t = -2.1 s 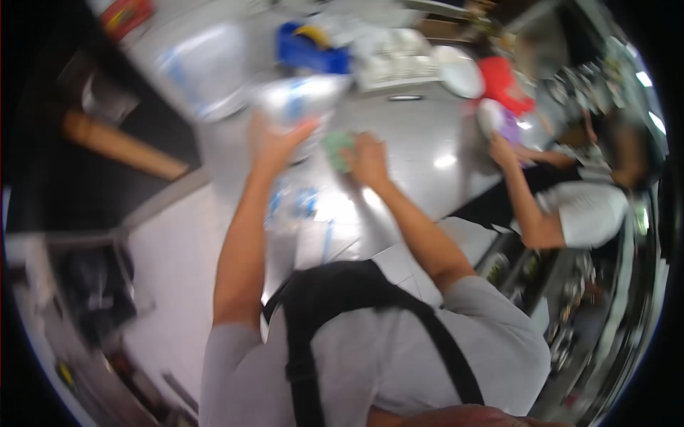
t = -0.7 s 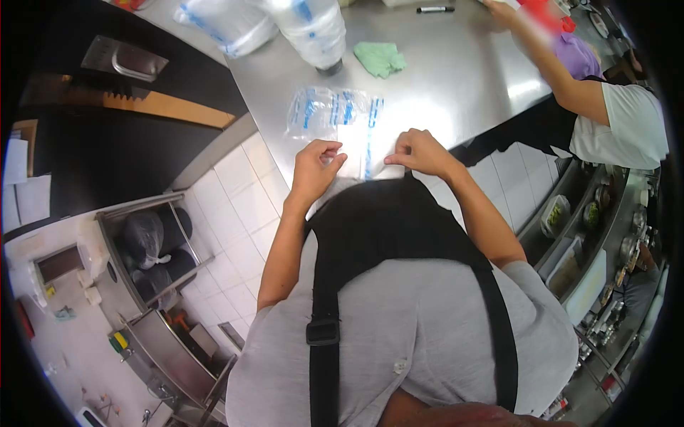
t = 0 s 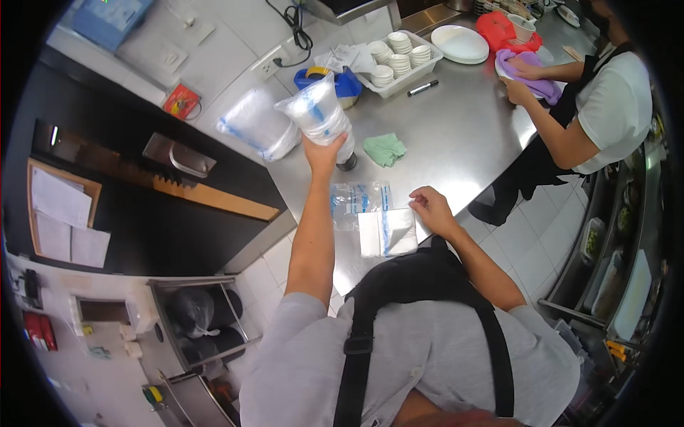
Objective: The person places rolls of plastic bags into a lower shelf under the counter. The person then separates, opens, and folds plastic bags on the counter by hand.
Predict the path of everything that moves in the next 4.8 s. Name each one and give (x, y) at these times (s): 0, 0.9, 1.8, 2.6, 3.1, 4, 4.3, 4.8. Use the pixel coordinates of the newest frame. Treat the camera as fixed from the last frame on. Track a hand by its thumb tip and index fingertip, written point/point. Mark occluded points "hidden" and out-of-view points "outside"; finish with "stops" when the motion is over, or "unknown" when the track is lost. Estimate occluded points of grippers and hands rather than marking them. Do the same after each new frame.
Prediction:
bottle covered with layered plastic bags: (323, 118) (345, 151) (618, 280) (647, 197) (636, 131) (583, 110) (580, 105) (585, 116)
left hand: (345, 134)/(316, 119) (357, 171)/(362, 146) (628, 291)/(628, 278) (644, 221)/(643, 212) (640, 150)/(635, 142) (591, 69)/(582, 59) (591, 79)/(582, 64) (577, 70)/(577, 56)
right hand: (412, 205)/(413, 198) (378, 232)/(407, 171) (585, 303)/(596, 295) (635, 218)/(638, 212) (629, 150)/(630, 145) (582, 119)/(579, 117) (576, 115)/(575, 113) (582, 121)/(582, 118)

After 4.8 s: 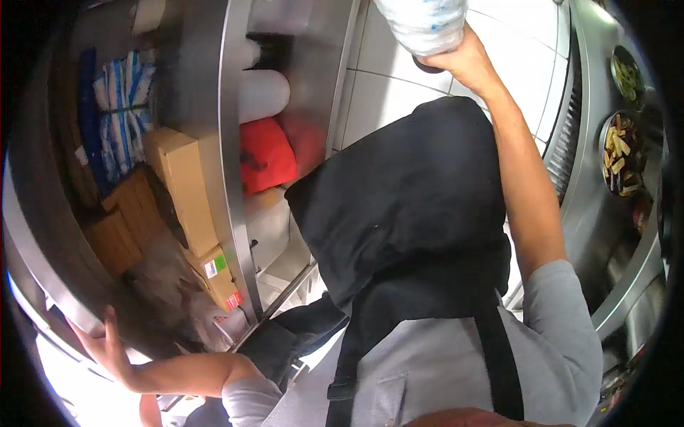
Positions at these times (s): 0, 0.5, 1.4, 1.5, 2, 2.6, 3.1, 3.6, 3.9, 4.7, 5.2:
bottle covered with layered plastic bags: (425, 19) (334, 75) (272, 104) (273, 106) (273, 106) (273, 106) (277, 82) (283, 95) hidden hidden hidden
bottle covered with layered plastic bags: hidden hidden hidden hidden hidden (293, 38) (421, 54) (470, 84) (473, 62) hidden hidden
left hand: (101, 306)/(66, 303) (108, 318)/(77, 309) (113, 336)/(95, 341) (111, 338)/(98, 345) (111, 330)/(100, 338) (316, 159)/(278, 144) (305, 81)/(275, 87) (284, 38)/(280, 54) (285, 56)/(283, 65) outside unknown
right hand: (422, 55)/(431, 19) (384, 104)/(372, 73) (293, 111)/(281, 84) (294, 106)/(278, 81) (265, 67)/(257, 41) (338, 72)/(329, 48) (429, 100)/(426, 74) (462, 129)/(469, 106) (463, 108)/(474, 78) outside outside

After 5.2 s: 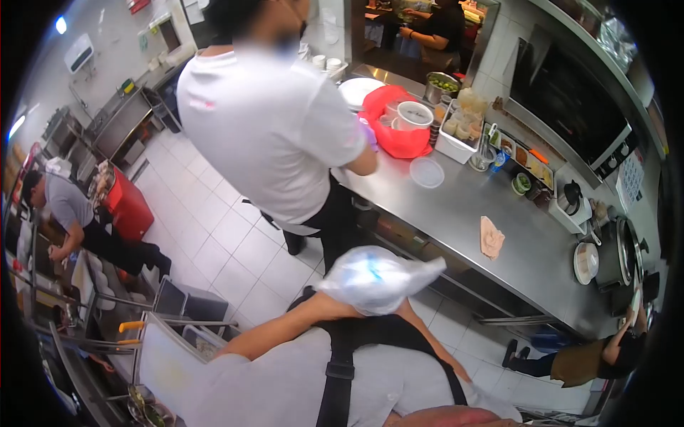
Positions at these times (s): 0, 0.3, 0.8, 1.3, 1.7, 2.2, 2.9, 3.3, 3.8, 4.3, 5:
bottle covered with layered plastic bags: (374, 282) (217, 244) (135, 176) (164, 119) (204, 87) (218, 76) (235, 63) stops
left hand: (370, 312)/(373, 284) (166, 277)/(171, 196) (149, 192)/(152, 178) (167, 134)/(167, 123) (112, 97)/(114, 97) (163, 81)/(166, 83) (215, 102)/(222, 94) (215, 99)/(221, 93) (222, 89)/(223, 89) (223, 86)/(223, 86) (220, 101)/(220, 100)
right hand: (364, 307)/(372, 273) (263, 288)/(262, 253) (169, 229)/(175, 215) (174, 162)/(183, 151) (202, 116)/(213, 109) (215, 100)/(229, 96) (233, 91)/(241, 84) (228, 98)/(229, 100) (222, 91)/(227, 92) (224, 90)/(226, 92) (249, 76)/(251, 77)

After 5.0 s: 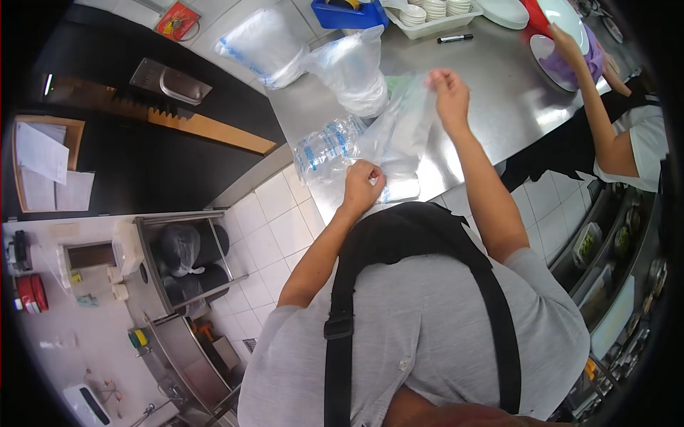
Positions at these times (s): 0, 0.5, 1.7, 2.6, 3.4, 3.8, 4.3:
single clear plastic bag: (401, 128) (407, 133) (360, 158) (405, 170) (380, 164) (369, 158) (346, 90)
left hand: (382, 174)/(378, 174) (360, 165)/(362, 160) (342, 149)/(336, 146) (391, 140)/(392, 135) (330, 131)/(340, 138) (335, 139)/(340, 147) (315, 78)/(321, 79)
right hand: (435, 72)/(431, 72) (440, 69)/(439, 71) (408, 169)/(408, 163) (408, 128)/(411, 127) (408, 116)/(402, 123) (403, 113)/(402, 118) (368, 62)/(367, 70)

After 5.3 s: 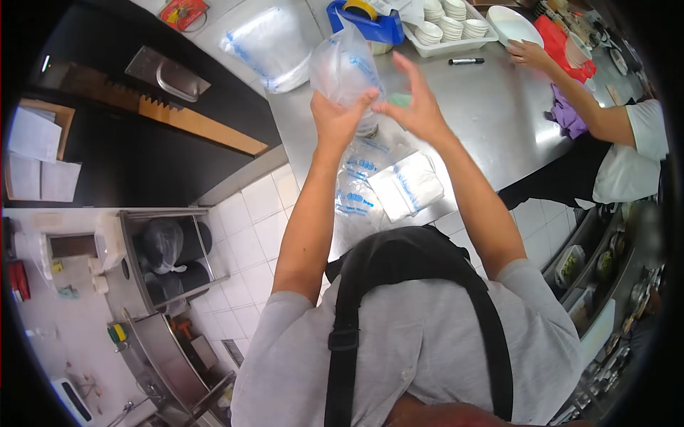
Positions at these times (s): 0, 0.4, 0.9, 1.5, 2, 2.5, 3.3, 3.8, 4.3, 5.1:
bottle covered with layered plastic bags: (351, 85) (363, 88) stops
folded stack of plastic bags: (406, 186) (406, 186) (406, 186) (406, 186) (409, 177) (416, 159) (405, 164) (409, 173) stops
clear wrapper with blue print: (359, 184) (359, 184) (359, 184) (359, 184) (359, 184) (326, 180) (390, 209) (384, 201) stops
single clear plastic bag: (346, 68) (360, 79) (363, 79) hidden hidden hidden hidden hidden hidden hidden
single clear plastic bag: hidden hidden hidden hidden hidden hidden hidden (430, 147) (419, 138) (428, 175)
left hand: (372, 90)/(350, 73) (366, 106)/(347, 72) (385, 106)/(372, 83) (373, 174)/(366, 159) (391, 161)/(382, 153) (358, 172)/(343, 157) (381, 192)/(383, 188) (389, 170)/(368, 162) (388, 182)/(374, 174) (415, 147)/(414, 151)
right hand: (377, 104)/(398, 57) (386, 103)/(388, 70) (389, 131)/(386, 102) (438, 161)/(439, 142) (408, 138)/(405, 135) (422, 123)/(418, 119) (419, 151)/(423, 141) (428, 142)/(426, 134) (446, 112)/(442, 112) (485, 141)/(482, 110)

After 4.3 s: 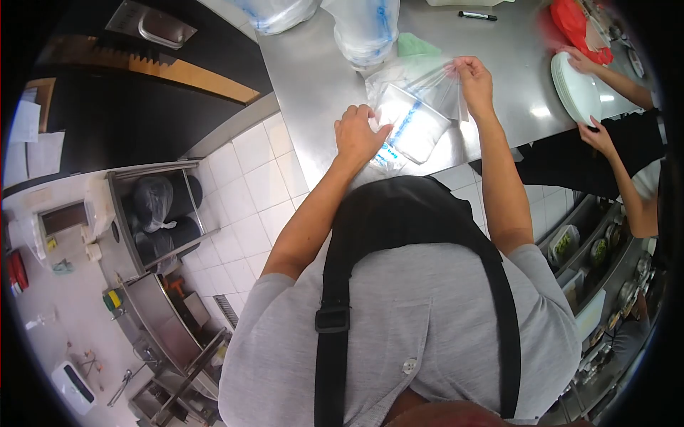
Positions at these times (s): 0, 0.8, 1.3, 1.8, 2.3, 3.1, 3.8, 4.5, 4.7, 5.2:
bottle covered with layered plastic bags: (364, 29) (364, 29) (364, 29) (364, 29) (364, 29) (364, 29) (368, 7) (338, 17) (345, 21) (348, 23)
single clear plastic bag: (425, 84) (438, 119) (401, 101) (415, 95) (441, 108) (401, 21) outside (329, 2) (341, 9) (340, 9)
left hand: (388, 128)/(372, 118) (424, 86)/(423, 91) (401, 85)/(392, 85) (410, 61)/(398, 84) (392, 67)/(393, 83) outside (388, 11)/outside (361, 37)/(340, 11) (369, 43)/(348, 18) (372, 28)/(348, 9)
right hand: (457, 60)/(453, 60) (503, 92)/(500, 62) (425, 94)/(426, 83) (441, 59)/(433, 67) (485, 62)/(479, 71) outside (361, 39)/(364, 10) (330, 15)/outside (359, 35)/(362, 15) (415, 48)/(420, 36)

